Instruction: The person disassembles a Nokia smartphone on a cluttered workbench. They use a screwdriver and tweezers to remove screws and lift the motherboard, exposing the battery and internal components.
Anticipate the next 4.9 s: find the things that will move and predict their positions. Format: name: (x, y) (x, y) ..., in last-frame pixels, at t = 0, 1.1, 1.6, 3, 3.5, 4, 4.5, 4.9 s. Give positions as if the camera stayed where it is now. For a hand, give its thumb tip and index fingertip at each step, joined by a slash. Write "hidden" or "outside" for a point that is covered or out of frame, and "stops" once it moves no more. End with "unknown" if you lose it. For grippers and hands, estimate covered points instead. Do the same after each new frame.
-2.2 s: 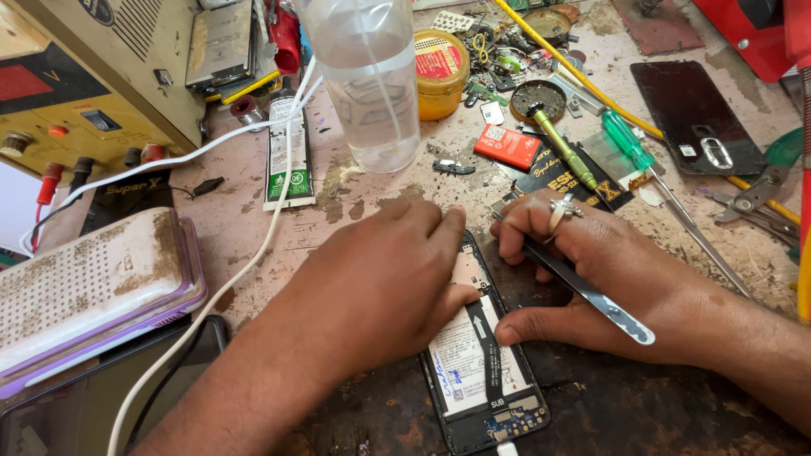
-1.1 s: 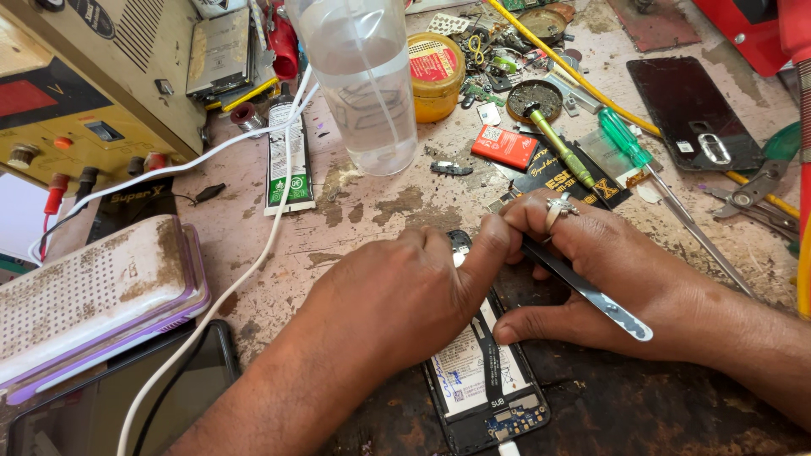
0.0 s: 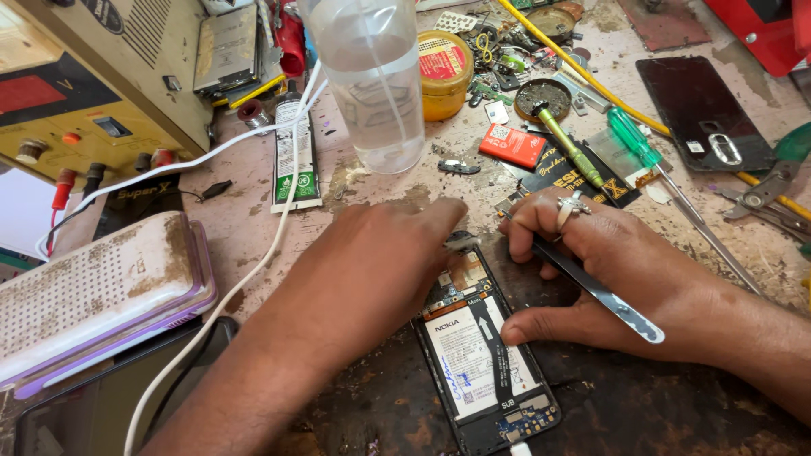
opened Nokia smartphone: (476, 345) (467, 343) (468, 345) (505, 325) (445, 211) (453, 236) (460, 246) (464, 243)
metal motherboard cover plate: (456, 243) (425, 216) (414, 220) (407, 185) (445, 122) (609, 61) (618, 53) (631, 55)
black tweezers: (590, 285) (532, 325) (526, 327) hidden (529, 320) stops
left hand: (452, 264)/(445, 230) (431, 222)/(420, 211) (420, 226)/(404, 227) (413, 192)/(414, 202) (448, 196)/(454, 145) (462, 248)/(479, 199) (470, 252)/(494, 194) (472, 251)/(495, 189)
right hand: (494, 340)/(521, 257) (505, 312)/(470, 290) (506, 310)/(469, 289) (525, 284)/(492, 253) (475, 163)/(478, 106) (582, 127)/(580, 103) (592, 123)/(584, 95) (606, 121)/(602, 94)

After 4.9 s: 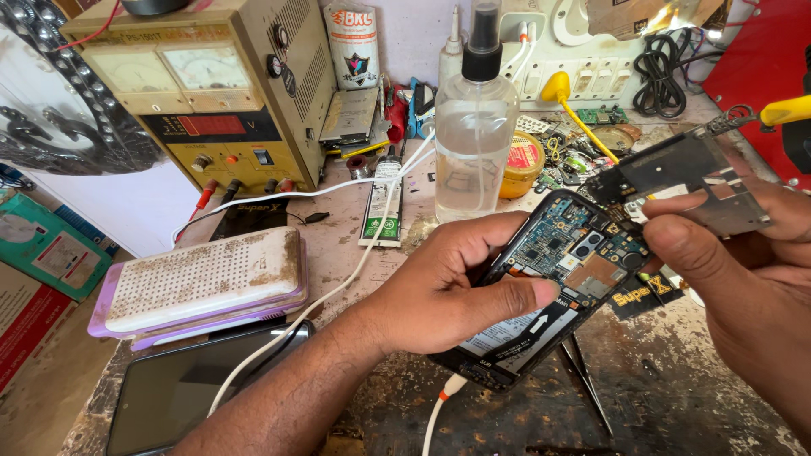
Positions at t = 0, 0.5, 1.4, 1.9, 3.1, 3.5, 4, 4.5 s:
opened Nokia smartphone: (541, 291) (544, 294) (551, 299) (549, 298) (528, 280) (485, 309) (475, 336) (470, 350)
metal motherboard cover plate: (682, 185) (680, 181) (680, 177) (676, 175) (761, 110) (677, 135) (571, 213) (561, 242)
left hand: (548, 297)/(569, 257) (555, 297)/(572, 261) (558, 317)/(574, 275) (559, 312)/(569, 276) (543, 281)/(547, 244) (498, 294)/(496, 218) (502, 307)/(471, 239) (490, 315)/(467, 265)
right hand: (659, 225)/(657, 206) (659, 222)/(652, 204) (663, 219)/(656, 206) (660, 215)/(651, 204) (740, 139)/(727, 139) (693, 168)/(670, 168) (611, 232)/(612, 225) (620, 241)/(605, 235)

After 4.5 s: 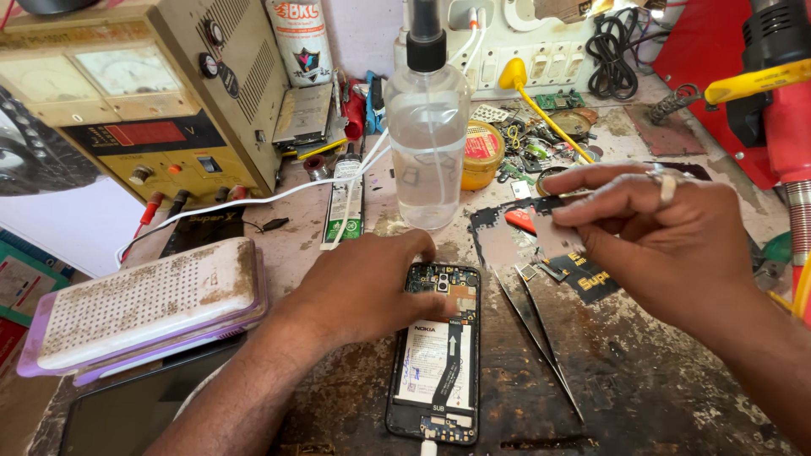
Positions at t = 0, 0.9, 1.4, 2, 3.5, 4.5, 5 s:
opened Nokia smartphone: (437, 352) (465, 376) (465, 376) (465, 376) (442, 362) (407, 332) (406, 320)
metal motherboard cover plate: (522, 233) (526, 230) (537, 242) (530, 244) (536, 231) stops
olive-green precision screwdriver: (610, 248) (610, 248) (610, 248) (610, 248) (610, 248) (554, 226) (463, 314)
left hand: (455, 314)/(430, 263) (510, 264)/(505, 238) (531, 279)/(517, 252) (523, 265)/(514, 241) (387, 417)/(494, 333) (428, 412)/(410, 264) (417, 383)/(438, 281)
right hand: (578, 228)/(563, 223) (567, 222)/(576, 184) (562, 229)/(582, 198) (565, 235)/(585, 208) (551, 319)/(559, 302) (577, 227)/(573, 145) (487, 319)/(502, 253)

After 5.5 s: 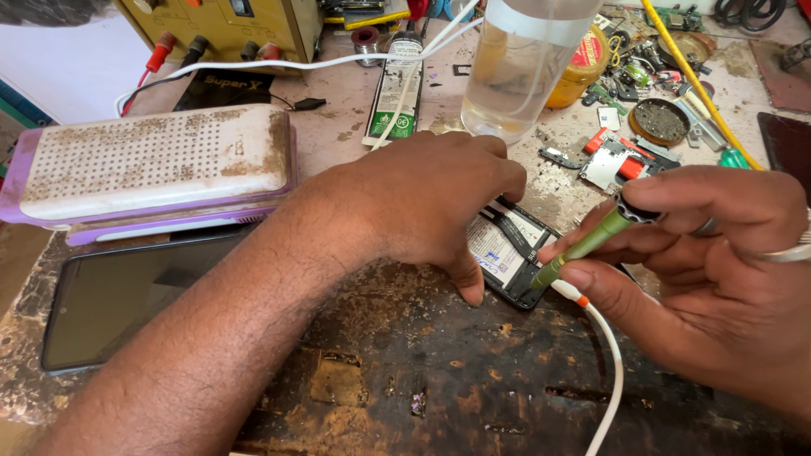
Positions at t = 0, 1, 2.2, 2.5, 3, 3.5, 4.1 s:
opened Nokia smartphone: (494, 238) (492, 239) (492, 242) (495, 246) (503, 269) (495, 272) (494, 266)
olive-green precision screwdriver: (585, 244) (570, 248) (548, 279) (552, 302) (560, 304) (557, 298) (552, 287)
left hand: (464, 303)/(511, 202) (467, 304)/(511, 201) (470, 307)/(502, 208) (476, 308)/(511, 201) (503, 294)/(524, 297) (497, 298)/(505, 294) (491, 295)/(507, 292)
right hand: (589, 271)/(649, 188) (551, 296)/(622, 185) (558, 307)/(596, 214) (569, 311)/(598, 225) (552, 319)/(589, 217) (571, 301)/(617, 231) (592, 301)/(616, 237)

